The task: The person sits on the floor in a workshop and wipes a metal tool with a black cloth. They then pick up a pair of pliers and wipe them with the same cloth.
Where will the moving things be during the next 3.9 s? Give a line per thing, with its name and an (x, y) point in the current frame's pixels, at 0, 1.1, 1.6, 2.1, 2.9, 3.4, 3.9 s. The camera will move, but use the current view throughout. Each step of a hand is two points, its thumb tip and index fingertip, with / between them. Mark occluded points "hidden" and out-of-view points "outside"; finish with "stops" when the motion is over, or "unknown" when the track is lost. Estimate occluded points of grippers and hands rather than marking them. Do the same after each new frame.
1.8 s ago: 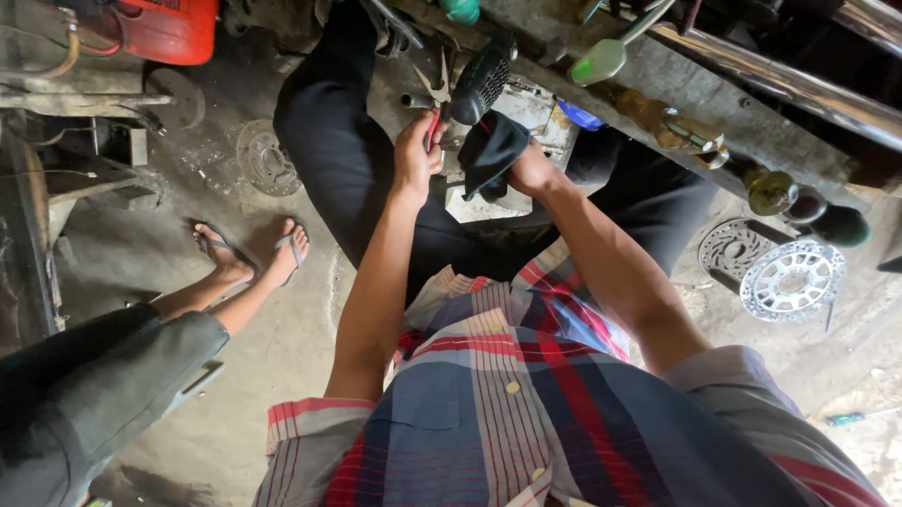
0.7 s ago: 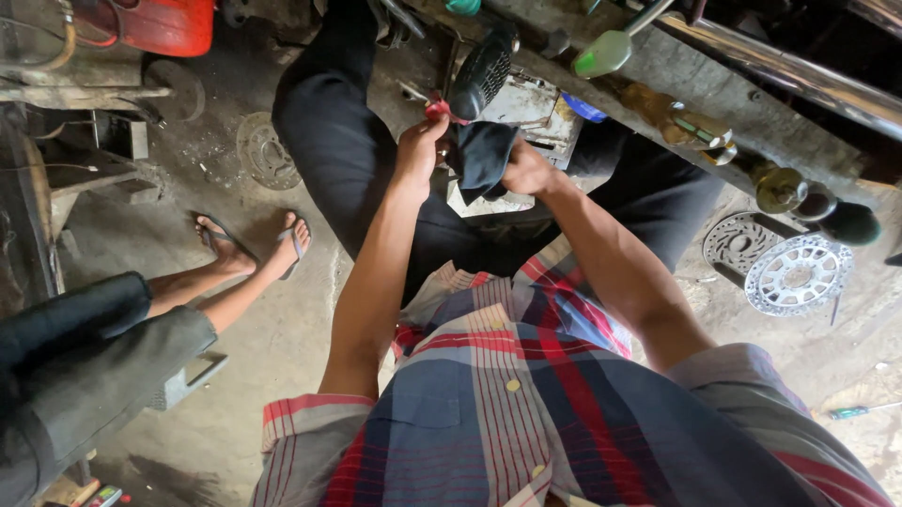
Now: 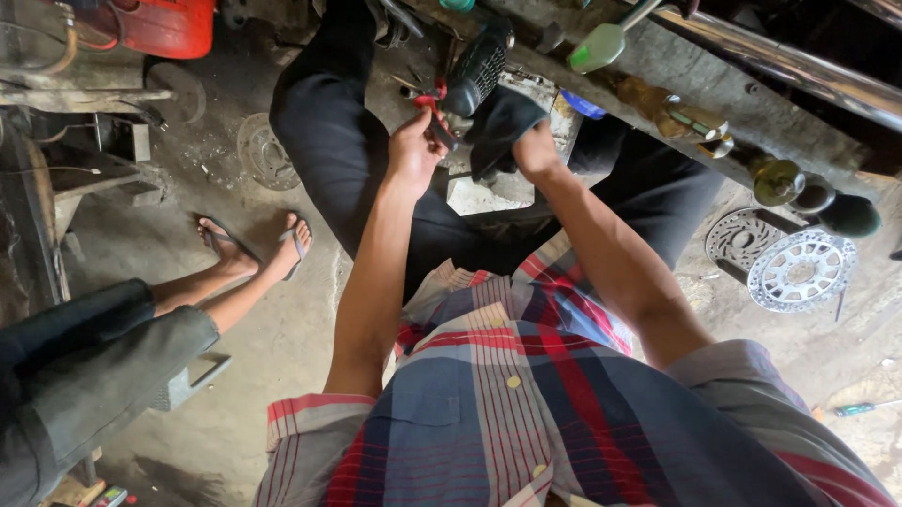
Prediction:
red-handled needle-nose pliers: (430, 97) (432, 82) (464, 108) (481, 111) (476, 113) (475, 110) (468, 117)
black cloth: (500, 127) (483, 145) (491, 157) (501, 144) (493, 140) (496, 142) (496, 119)
left hand: (425, 108)/(439, 114) (452, 116)/(452, 113) (434, 101)/(437, 89) (454, 119)/(447, 115) (471, 130)/(460, 106) (463, 122)/(453, 104) (460, 122)/(448, 107)
right hand: (504, 113)/(491, 110) (470, 152)/(466, 136) (493, 133)/(477, 125) (504, 108)/(486, 111) (505, 115)/(488, 109) (500, 110)/(485, 109) (496, 121)/(485, 112)

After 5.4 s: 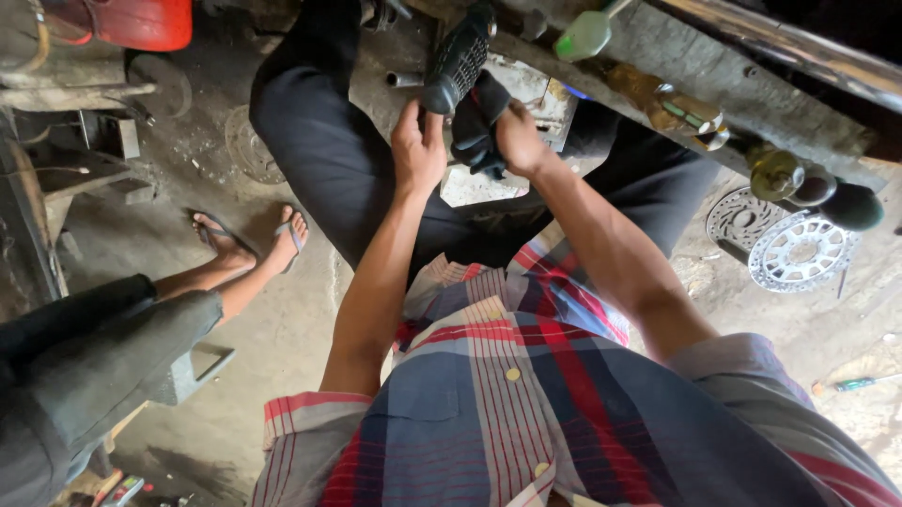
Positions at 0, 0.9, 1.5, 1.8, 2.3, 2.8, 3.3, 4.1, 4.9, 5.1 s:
red-handled needle-nose pliers: (459, 104) (443, 76) (421, 94) (454, 109) (472, 108) (457, 101) (452, 98) (473, 116) (482, 120) (486, 119)
black cloth: (479, 124) (474, 154) (501, 169) (532, 133) (507, 131) (483, 127) (508, 145) (516, 124) stops
left hand: (441, 105)/(439, 95) (419, 103)/(425, 98) (423, 121)/(438, 122) (441, 128)/(455, 142) (455, 122)/(470, 129) (436, 111)/(451, 126) (429, 109)/(443, 128) (462, 128)/(471, 125) (482, 138)/(484, 125) (483, 138)/(483, 125)
right hand: (484, 93)/(470, 98) (481, 152)/(474, 160) (509, 156)/(497, 150) (562, 87)/(506, 99) (508, 113)/(497, 111) (485, 129)/(474, 118) (521, 159)/(518, 158) (512, 119)/(506, 115) (510, 114)/(512, 103) (511, 112)/(511, 94)

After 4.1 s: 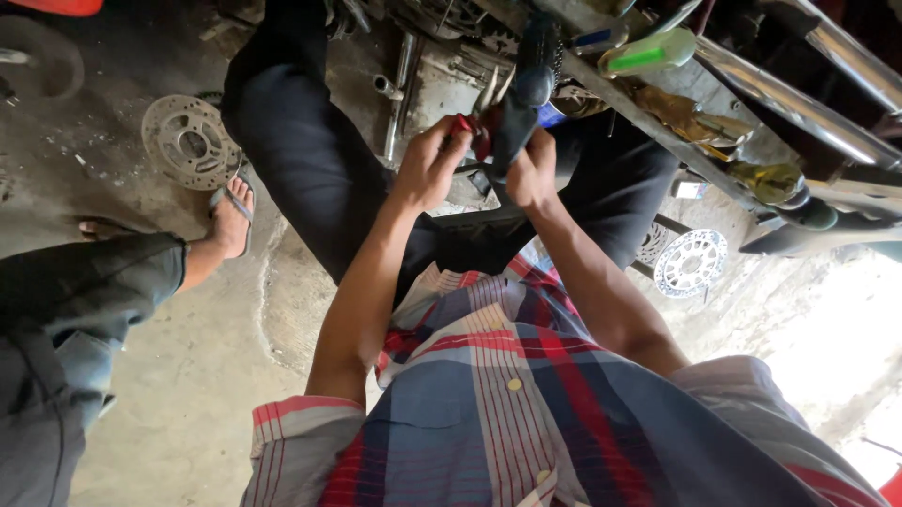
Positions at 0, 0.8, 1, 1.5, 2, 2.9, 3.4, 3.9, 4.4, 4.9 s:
red-handled needle-nose pliers: (475, 121) (480, 127) (483, 127) (486, 123) (493, 134) (465, 125) (451, 125) (419, 111) (435, 110) (451, 126)
black cloth: (507, 135) (505, 133) (504, 134) (503, 142) (504, 154) (487, 135) (463, 139) (444, 157) (477, 119) (482, 127)
left hand: (466, 132)/(470, 130) (481, 144)/(480, 132) (480, 144)/(479, 133) (483, 143)/(484, 131) (490, 153)/(488, 143) (450, 136)/(453, 147) (443, 138)/(449, 141) (404, 118)/(415, 121) (417, 123)/(425, 117) (448, 134)/(448, 151)
right hand: (506, 130)/(497, 127) (502, 126)/(503, 116) (502, 124)/(502, 108) (506, 132)/(495, 121) (517, 130)/(508, 126) (477, 136)/(480, 129) (472, 127)/(464, 136) (448, 150)/(437, 160) (482, 120)/(469, 127) (471, 143)/(467, 135)

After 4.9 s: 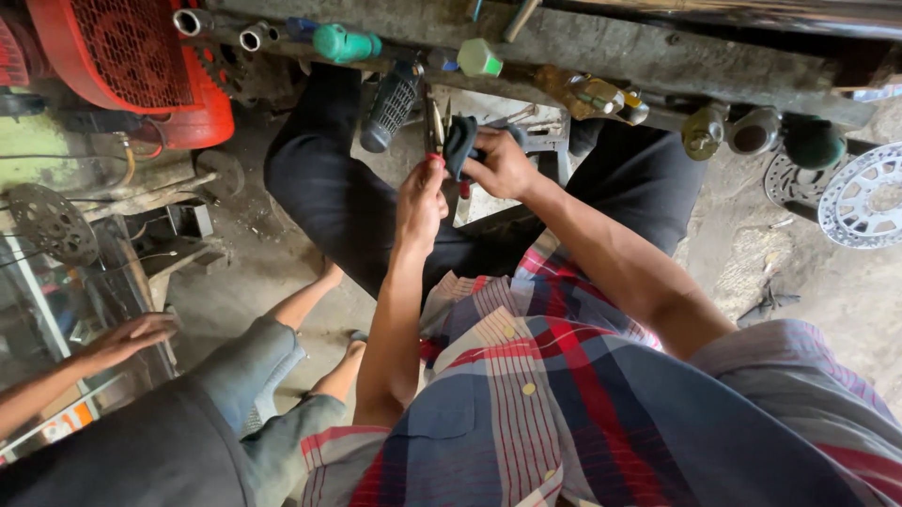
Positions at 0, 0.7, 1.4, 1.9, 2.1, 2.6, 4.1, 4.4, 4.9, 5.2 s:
red-handled needle-nose pliers: (438, 152) (443, 155) (448, 150) (451, 151) (450, 149) (444, 151) (460, 160) (471, 167) (470, 170) (461, 162)
black cloth: (462, 144) (463, 143) (466, 136) (468, 136) (469, 134) (472, 134) (469, 141) (482, 122) stops
left hand: (435, 161)/(446, 174) (449, 166)/(449, 165) (456, 162)/(450, 161) (461, 163)/(454, 167) (458, 159)/(453, 166) (447, 164)/(446, 173) (463, 178)/(452, 183) (470, 188)/(462, 190) (459, 189)/(459, 190) (461, 183)/(451, 184)
right hand: (455, 164)/(451, 156) (455, 167)/(475, 160) (456, 163)/(467, 144) (458, 161)/(474, 148) (461, 160)/(471, 146) (464, 162)/(469, 156) (476, 136)/(468, 150) (498, 101)/(477, 109) (494, 102)/(485, 111) (488, 109)/(480, 116)

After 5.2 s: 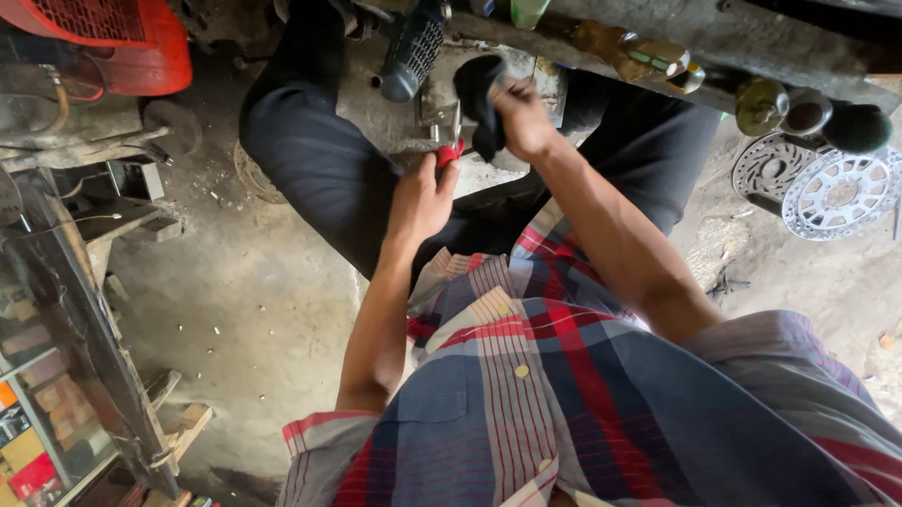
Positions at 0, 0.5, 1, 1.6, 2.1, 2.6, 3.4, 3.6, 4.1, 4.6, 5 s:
red-handled needle-nose pliers: (455, 142) (445, 140) (446, 141) (445, 138) (444, 132) (463, 140) (453, 140) (458, 137) (436, 140) (462, 159) (466, 161)
black cloth: (481, 101) (454, 114) (457, 111) (457, 108) (495, 81) (475, 91) (472, 97) (482, 88) (489, 90) (467, 119) (464, 131)
left hand: (455, 164)/(442, 165) (453, 156)/(439, 162) (456, 155)/(439, 160) (454, 154)/(436, 158) (445, 149)/(440, 152) (443, 153)/(457, 164) (487, 164)/(434, 141) (483, 167)/(438, 141) (449, 167)/(455, 150) (467, 184)/(486, 179) (462, 178)/(496, 186)
right hand: (486, 87)/(476, 94) (462, 142)/(446, 115) (458, 137)/(459, 107) (469, 133)/(470, 99) (494, 90)/(493, 62) (484, 102)/(470, 84) (464, 115)/(463, 103) (479, 87)/(478, 86) (504, 71)/(500, 74) (468, 118)/(470, 139) (466, 126)/(461, 145)

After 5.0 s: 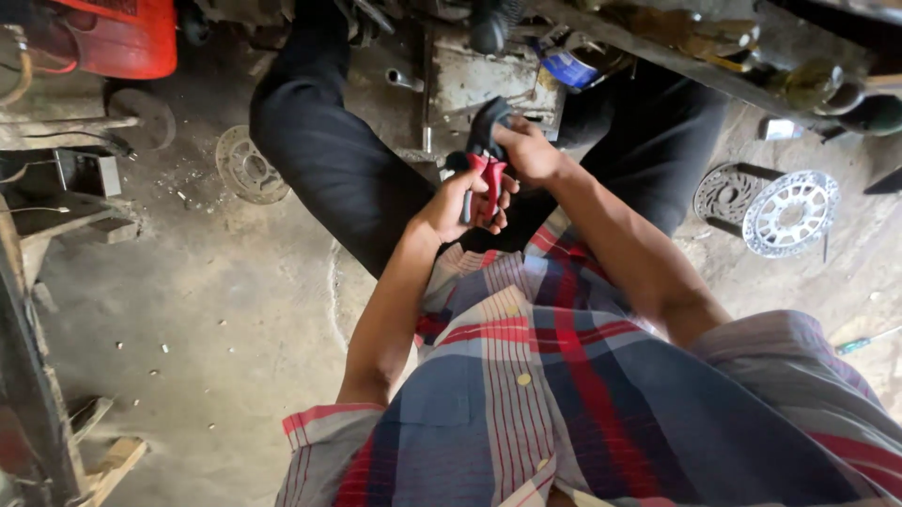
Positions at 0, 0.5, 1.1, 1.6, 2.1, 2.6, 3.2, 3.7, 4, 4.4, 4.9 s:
red-handled needle-nose pliers: (486, 159) (486, 157) (500, 165) (474, 133) (473, 137) (491, 140) (431, 125) (531, 170) (508, 154) (438, 144) (440, 157)
black cloth: (486, 130) (487, 114) (517, 115) (494, 112) (493, 121) (474, 118) (480, 118) (474, 118) (485, 110) (460, 131) (471, 141)
left hand: (481, 175)/(512, 186) (468, 170)/(499, 170) (498, 203)/(499, 195) (490, 157)/(469, 135) (482, 157)/(460, 137) (491, 164)/(471, 135) (447, 141)/(421, 120) (525, 181)/(513, 157) (519, 196)/(514, 175) (456, 171)/(459, 175) (453, 167)/(460, 178)
right hand: (489, 125)/(481, 143) (503, 98)/(488, 120) (549, 80)/(526, 95) (507, 118)/(478, 111) (486, 138)/(483, 122) (510, 106)/(471, 127) (516, 104)/(494, 95) (468, 149)/(466, 138) (467, 132)/(471, 121) (463, 165)/(456, 141) (445, 171)/(450, 141)

